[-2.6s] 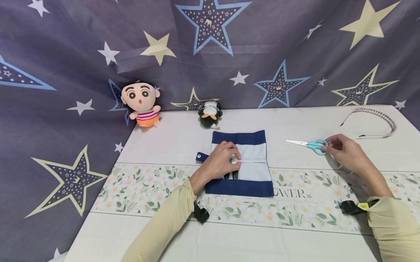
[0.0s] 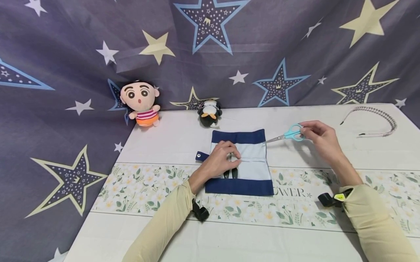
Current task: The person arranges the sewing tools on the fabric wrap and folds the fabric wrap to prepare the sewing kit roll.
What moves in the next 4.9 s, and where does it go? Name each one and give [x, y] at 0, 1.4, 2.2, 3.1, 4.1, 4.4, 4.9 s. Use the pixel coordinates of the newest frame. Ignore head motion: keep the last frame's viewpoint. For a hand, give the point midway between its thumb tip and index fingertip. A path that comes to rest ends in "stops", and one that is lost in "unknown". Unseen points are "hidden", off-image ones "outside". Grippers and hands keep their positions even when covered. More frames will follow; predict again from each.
turquoise-handled scissors: [288, 135] [257, 143] [252, 144] [246, 153] [245, 156] stops
right hand: [295, 127] [259, 129] [250, 131] [242, 137] [239, 143] stops

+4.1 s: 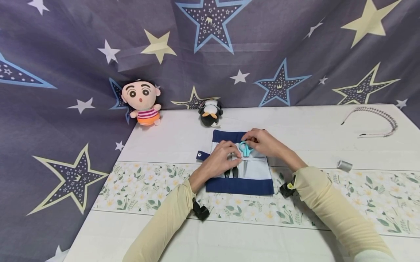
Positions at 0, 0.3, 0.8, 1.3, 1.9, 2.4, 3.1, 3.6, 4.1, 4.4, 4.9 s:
gray thread spool: [344, 166] [344, 166] [344, 166] [344, 166] [344, 166] [344, 165] [345, 164] [345, 164] [342, 162] [334, 157] [306, 150]
left hand: [237, 159] [237, 159] [237, 159] [237, 159] [244, 159] [250, 160] stops
right hand: [240, 142] [239, 144] [238, 144] [239, 142] [275, 134] [322, 143] [342, 159] [341, 164] [340, 160] [333, 157] [303, 150]

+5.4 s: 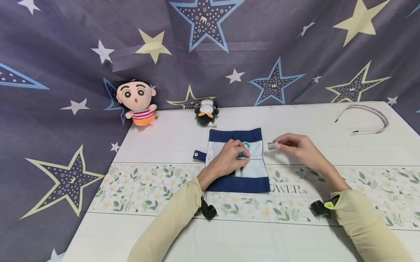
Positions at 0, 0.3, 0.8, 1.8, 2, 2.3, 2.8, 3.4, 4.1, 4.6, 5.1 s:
gray thread spool: [273, 146] [261, 147] [257, 149] [256, 150] [256, 150] [256, 150] [255, 151] stops
right hand: [270, 144] [258, 145] [254, 146] [251, 147] stops

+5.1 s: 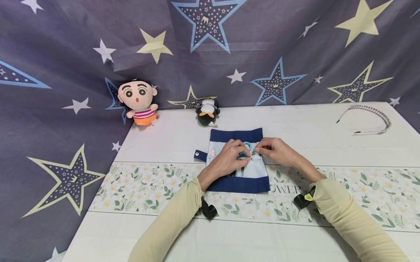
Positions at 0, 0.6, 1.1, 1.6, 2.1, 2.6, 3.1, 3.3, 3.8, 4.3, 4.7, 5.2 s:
navy fabric tool wrap: [237, 160] [237, 160] [237, 160] [237, 160] [237, 160] [236, 161] [235, 161] [236, 160] [239, 160] [244, 156] [248, 154] [248, 153]
turquoise-handled scissors: [245, 155] [245, 155] [245, 155] [245, 155] [245, 155] [242, 156] [242, 156] [243, 156] [248, 158] [252, 159] stops
gray thread spool: [257, 154] [256, 155] [256, 156] [255, 157] [255, 157] [255, 156] [255, 157] [255, 158] [258, 166] [256, 170] [251, 170] [250, 170]
left hand: [245, 158] [245, 159] [242, 158] [224, 169] [202, 181] [201, 189] [201, 187] [199, 185] [196, 170] [202, 147] [210, 135] [215, 130]
right hand: [251, 150] [251, 153] [250, 149] [255, 136] [256, 131] [254, 128] [254, 128] [256, 130] [270, 138] [282, 158] [282, 171] [280, 177]

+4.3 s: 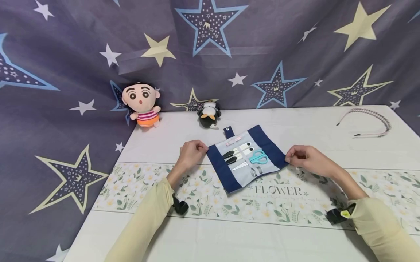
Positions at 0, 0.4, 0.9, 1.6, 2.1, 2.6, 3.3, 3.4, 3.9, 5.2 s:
left hand: [203, 148] [212, 137] [216, 132] [222, 175] [216, 174] [214, 165] [213, 157] [213, 156] [216, 156] [217, 161]
right hand: [281, 159] [282, 172] [279, 178] [272, 179] [274, 176] [273, 167] [273, 157] [273, 157] [273, 158] [271, 163]

